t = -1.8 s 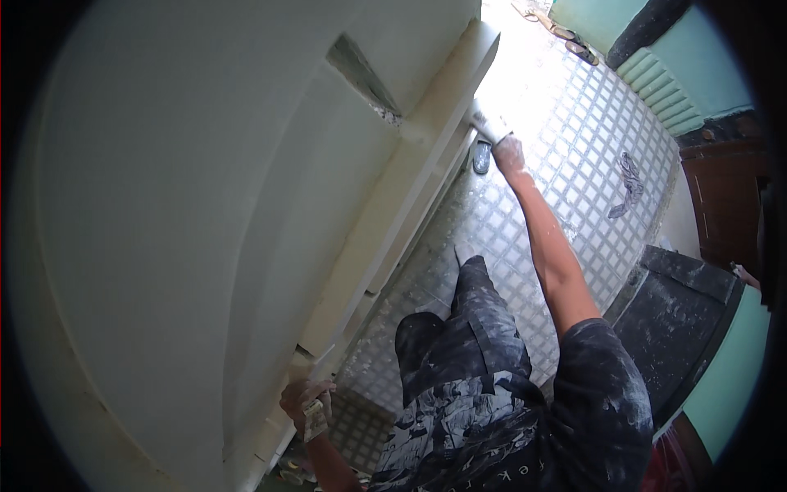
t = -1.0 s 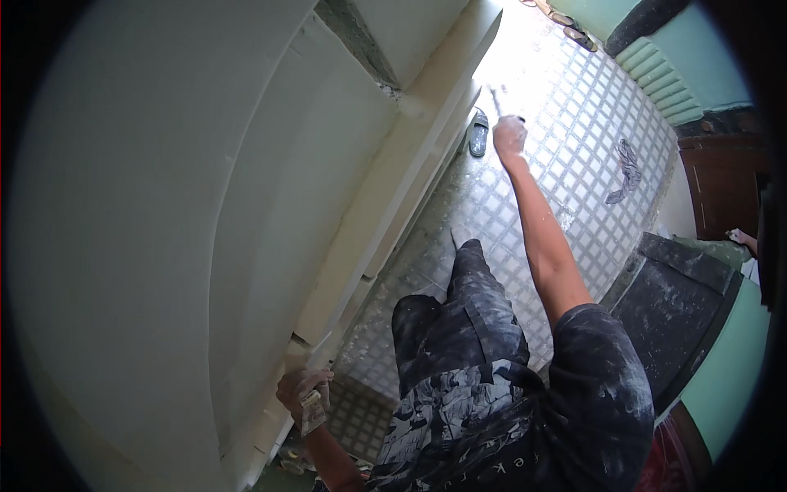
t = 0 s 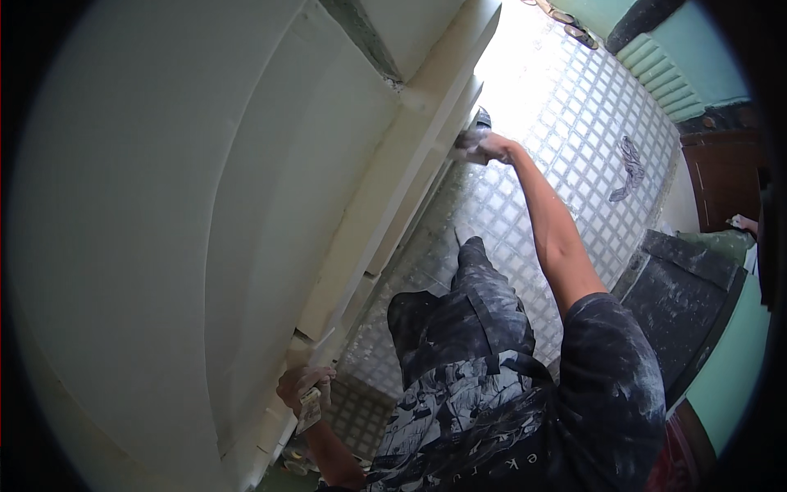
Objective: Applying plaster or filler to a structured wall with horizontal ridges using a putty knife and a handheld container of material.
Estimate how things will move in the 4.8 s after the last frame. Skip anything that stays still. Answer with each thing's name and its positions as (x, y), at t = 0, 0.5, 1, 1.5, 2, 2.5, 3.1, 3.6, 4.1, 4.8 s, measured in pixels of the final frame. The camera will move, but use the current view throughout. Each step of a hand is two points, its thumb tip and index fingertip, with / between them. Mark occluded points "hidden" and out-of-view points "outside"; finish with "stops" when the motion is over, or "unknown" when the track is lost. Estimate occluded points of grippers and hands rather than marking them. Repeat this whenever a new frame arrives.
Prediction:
putty knife with yellow-black handle: (310, 403) (310, 402) (302, 390) (300, 372) (302, 351) (294, 355) (296, 386) stops
folded plaster-covered sandpaper sheet: (467, 146) (459, 174) (437, 214) (407, 255) (407, 263) (438, 224) (415, 227) (518, 78) (500, 77) (494, 92)
left hand: (323, 375)/(324, 372) (323, 373)/(322, 369) (322, 368)/(324, 364) (320, 359)/(323, 354) (320, 351)/(324, 345) (318, 353)/(320, 348) (321, 367)/(321, 366) stops
right hand: (472, 146)/(462, 133) (463, 177)/(458, 156) (439, 217)/(430, 196) (405, 265)/(395, 253) (416, 274)/(395, 263) (442, 237)/(427, 227) (428, 238)/(406, 232) (518, 101)/(517, 102) (511, 89)/(508, 77) (499, 100)/(494, 87)

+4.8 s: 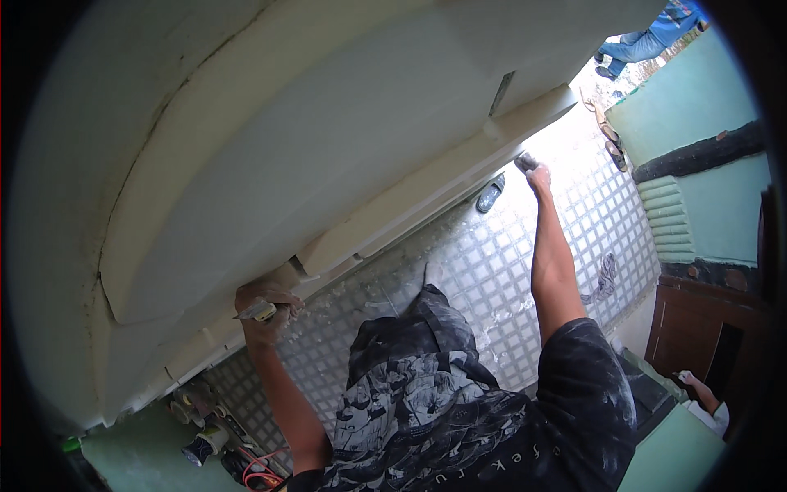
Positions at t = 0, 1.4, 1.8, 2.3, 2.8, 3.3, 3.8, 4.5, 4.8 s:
putty knife with yellow-black handle: (258, 311) (250, 313) (255, 314) (267, 308) (245, 363) (224, 402) (223, 412) (212, 436) (193, 409)
folded plaster-covered sandpaper sheet: (525, 164) (467, 212) (437, 239) (421, 244) (421, 238) (324, 303) (304, 333) (366, 372) (321, 366)
left hand: (282, 304)/(290, 303) (278, 303)/(285, 302) (283, 301)/(287, 298) (291, 297)/(298, 298) (267, 360)/(270, 359) (240, 395)/(238, 391) (239, 404)/(233, 403) (216, 422)/(213, 416) (189, 397)/(180, 388)
right hand: (526, 172)/(527, 160) (466, 214)/(462, 198) (443, 237)/(442, 219) (404, 257)/(404, 244) (408, 265)/(406, 257) (337, 321)/(331, 316) (323, 340)/(315, 335) (364, 377)/(367, 365) (320, 375)/(315, 361)

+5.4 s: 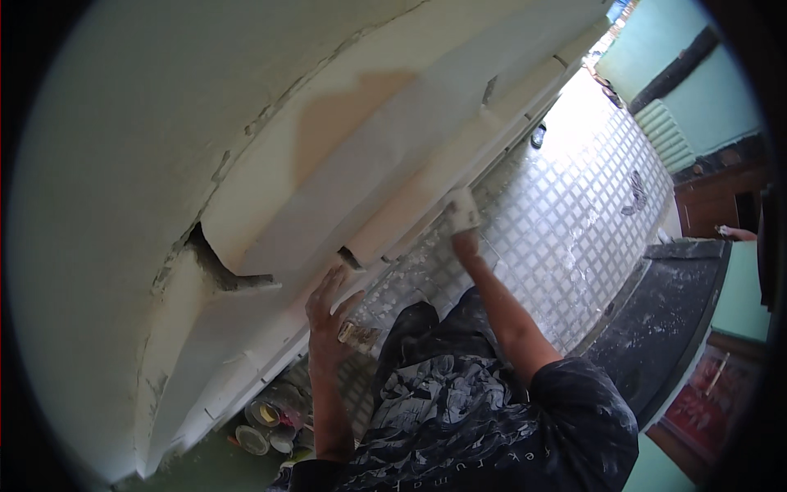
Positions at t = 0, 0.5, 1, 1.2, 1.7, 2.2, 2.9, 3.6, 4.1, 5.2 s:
putty knife with yellow-black handle: (354, 333) (363, 318) (449, 232) (455, 198) (457, 166) (460, 162) (471, 157) (455, 140) (458, 141) (451, 163)
folded plaster-covered sandpaper sheet: (462, 210) (489, 248) (515, 237) (517, 225) (525, 146) (512, 156) (449, 220) (402, 280) (425, 240) (510, 160)
left hand: (364, 324)/(362, 292) (359, 303)/(373, 276) (489, 208)/(491, 185) (486, 179)/(494, 159) (485, 162)/(467, 139) (486, 165)/(462, 131) (496, 150)/(486, 124) (502, 140)/(504, 126) (500, 140)/(506, 125) (491, 154)/(490, 158)
right hand: (450, 217)/(451, 203) (483, 256)/(484, 247) (514, 238)/(512, 229) (517, 228)/(513, 220) (518, 147)/(516, 141) (508, 153)/(505, 146) (443, 217)/(440, 210) (396, 287)/(389, 279) (431, 261)/(419, 248) (502, 167)/(498, 151)

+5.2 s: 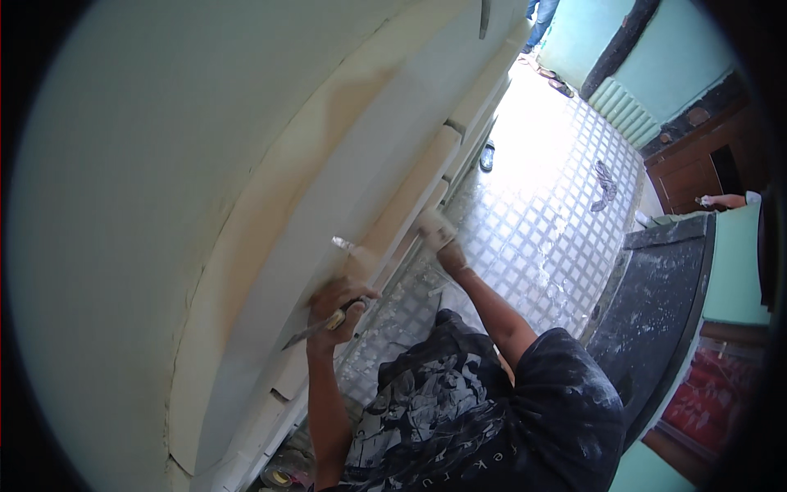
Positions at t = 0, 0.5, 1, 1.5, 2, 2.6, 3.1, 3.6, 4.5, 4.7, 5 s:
putty knife with yellow-black handle: (327, 323) (330, 326) (332, 325) (333, 322) (336, 321) (337, 312) (321, 333) (323, 398) (321, 459) (327, 452) (356, 432)
folded plaster-covered sandpaper sheet: (437, 230) (459, 199) (456, 197) (459, 198) (454, 207) (453, 215) (406, 300) (339, 376) (337, 425) (340, 419) (373, 402)
left hand: (365, 302)/(372, 297) (368, 301)/(370, 296) (367, 302)/(370, 299) (368, 299)/(369, 295) (367, 301)/(370, 296) (368, 291)/(371, 293) (349, 322)/(356, 317) (349, 392)/(333, 380) (325, 445)/(327, 445) (334, 436)/(341, 440) (368, 418)/(369, 423)
right hand: (430, 239)/(422, 224) (453, 210)/(457, 200) (451, 204)/(451, 192) (456, 204)/(456, 191) (445, 206)/(444, 194) (451, 230)/(437, 217) (417, 314)/(408, 291) (370, 380)/(352, 364) (353, 436)/(332, 428) (360, 436)/(338, 419) (392, 416)/(366, 403)

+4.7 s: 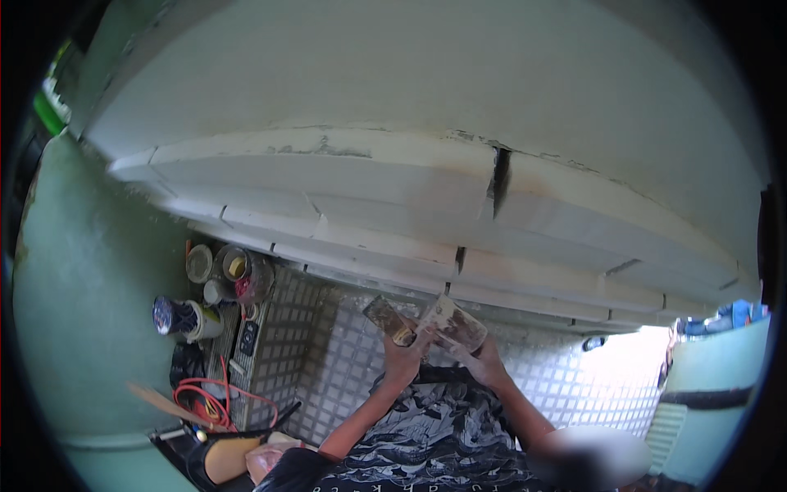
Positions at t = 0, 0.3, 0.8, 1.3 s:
putty knife with yellow-black handle: (395, 326) (426, 345) (389, 422) (367, 418)
folded plaster-covered sandpaper sheet: (455, 325) (477, 347) (488, 323) (465, 283)
left hand: (428, 327)/(421, 335) (454, 350)/(444, 353) (416, 414)/(396, 400) (390, 414)/(383, 401)
right hand: (446, 352)/(448, 323) (471, 370)/(470, 342) (483, 336)/(481, 324) (454, 305)/(454, 300)

